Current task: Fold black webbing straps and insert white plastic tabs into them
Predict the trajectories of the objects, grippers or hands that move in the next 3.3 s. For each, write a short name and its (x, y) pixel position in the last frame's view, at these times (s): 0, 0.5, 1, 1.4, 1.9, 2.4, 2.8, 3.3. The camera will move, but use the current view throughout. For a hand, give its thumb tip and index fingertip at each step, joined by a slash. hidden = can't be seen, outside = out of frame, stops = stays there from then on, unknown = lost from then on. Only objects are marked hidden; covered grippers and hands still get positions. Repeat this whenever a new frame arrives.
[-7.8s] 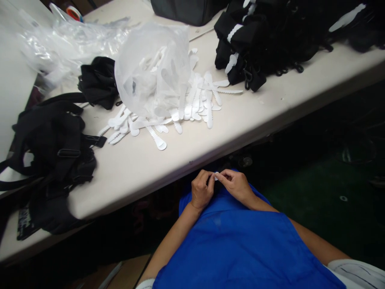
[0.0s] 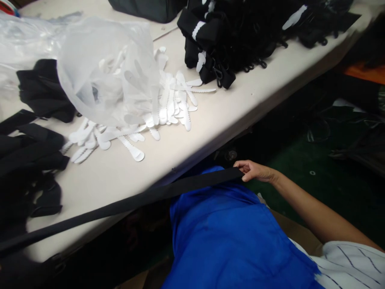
black webbing strap: (129, 204) (136, 208) (142, 204) (143, 201) (190, 181) (133, 193) (112, 195) (122, 183)
right hand: (243, 182)/(235, 172) (236, 174)/(241, 175) (223, 166)/(219, 162) (200, 172)/(186, 166) (151, 190)/(139, 180) (116, 187)/(119, 188) (155, 193)/(138, 194) (164, 204)/(158, 202)

